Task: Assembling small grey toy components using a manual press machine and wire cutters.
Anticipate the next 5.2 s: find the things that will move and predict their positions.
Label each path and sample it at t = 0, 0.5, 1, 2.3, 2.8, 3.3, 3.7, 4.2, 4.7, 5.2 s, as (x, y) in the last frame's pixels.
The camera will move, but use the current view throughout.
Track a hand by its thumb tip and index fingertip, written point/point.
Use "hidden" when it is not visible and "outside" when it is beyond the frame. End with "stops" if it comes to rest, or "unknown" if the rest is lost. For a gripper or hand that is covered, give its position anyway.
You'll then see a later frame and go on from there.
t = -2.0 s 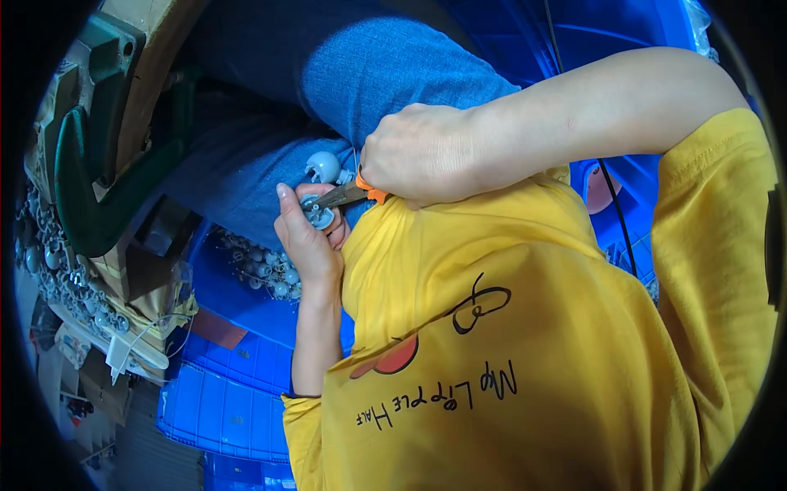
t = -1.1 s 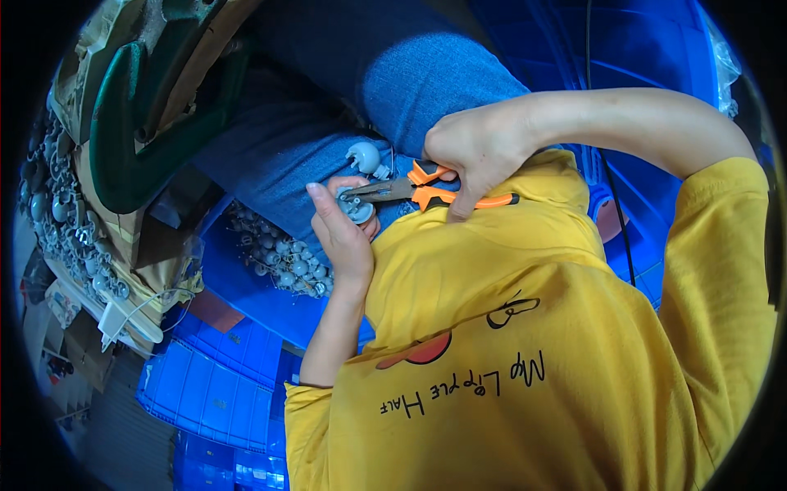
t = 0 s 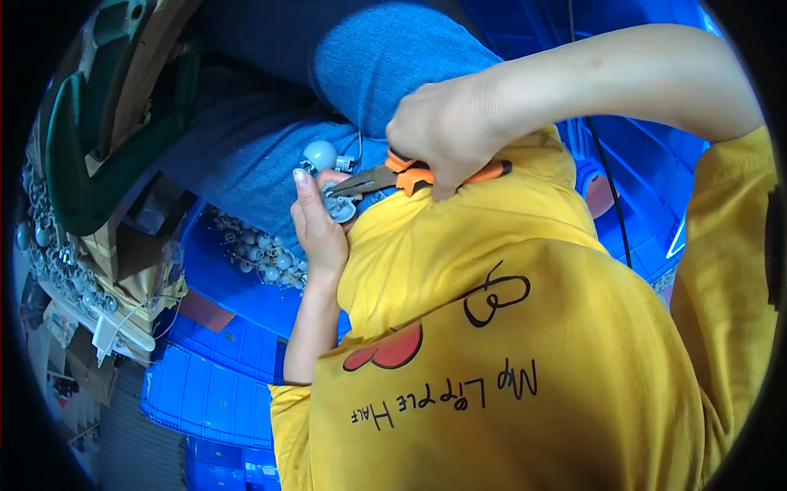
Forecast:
orange-handled needle-nose pliers: (403, 174) (395, 170) (411, 168) (395, 179) (399, 175) (402, 174) (404, 158) (405, 177) (405, 168) (410, 178)
grey round toy shell: (338, 205) (332, 200) (326, 202) (333, 203) (332, 200) (320, 196) (311, 213) (320, 212) (334, 212) (334, 220)
left hand: (295, 171)/(353, 190) (285, 165)/(342, 181) (285, 160)/(344, 192) (288, 167)/(348, 188) (293, 161)/(351, 192) (279, 165)/(339, 185) (263, 171)/(334, 211) (270, 172)/(338, 203) (301, 157)/(354, 208) (310, 164)/(345, 211)
right hand: (443, 193)/(434, 160) (437, 178)/(421, 153) (452, 191)/(436, 146) (436, 198)/(422, 167) (435, 195)/(430, 161) (433, 206)/(438, 171) (431, 195)/(435, 152) (448, 194)/(424, 148) (450, 186)/(427, 143) (449, 199)/(444, 162)

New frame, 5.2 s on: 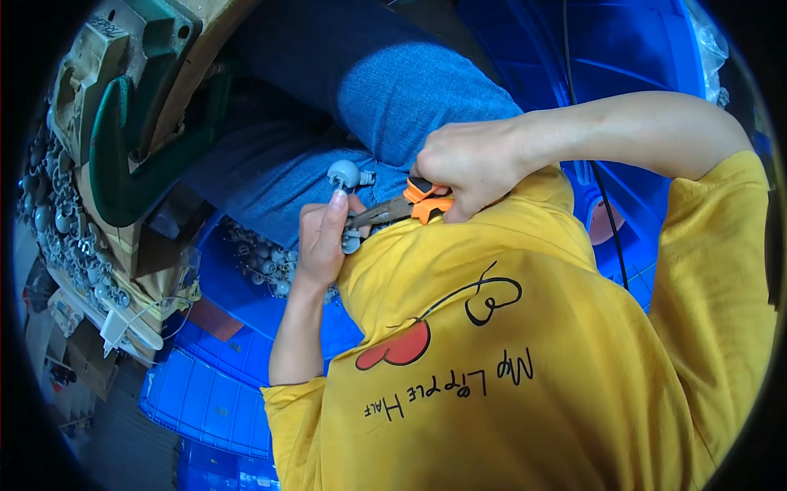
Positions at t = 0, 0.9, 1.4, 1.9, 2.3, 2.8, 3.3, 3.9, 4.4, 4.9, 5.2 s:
orange-handled needle-nose pliers: (419, 203) (400, 225) (412, 243) (379, 226) (397, 252) (394, 260) (401, 248) (412, 248) (411, 267) (408, 203) (446, 161)
grey round toy shell: (349, 238) (292, 221) (320, 240) (301, 245) (309, 266) (311, 250) (327, 246) (331, 246) (323, 267) (284, 240) (290, 243)
left hand: (329, 186)/(360, 230) (232, 207)/(312, 205) (260, 220)/(340, 227) (242, 237)/(314, 224) (240, 270)/(323, 247) (253, 225)/(324, 240) (285, 204)/(344, 241) (272, 222)/(344, 235) (262, 255)/(341, 248) (248, 214)/(300, 230) (253, 213)/(300, 227)
right hand: (454, 223)/(452, 188) (447, 258)/(443, 215) (456, 285)/(459, 247) (408, 203)/(390, 174) (442, 262)/(433, 225) (411, 275)/(440, 240) (407, 273)/(446, 235) (450, 287)/(458, 243) (445, 302)/(470, 277) (447, 254)/(435, 238) (458, 223)/(454, 182)

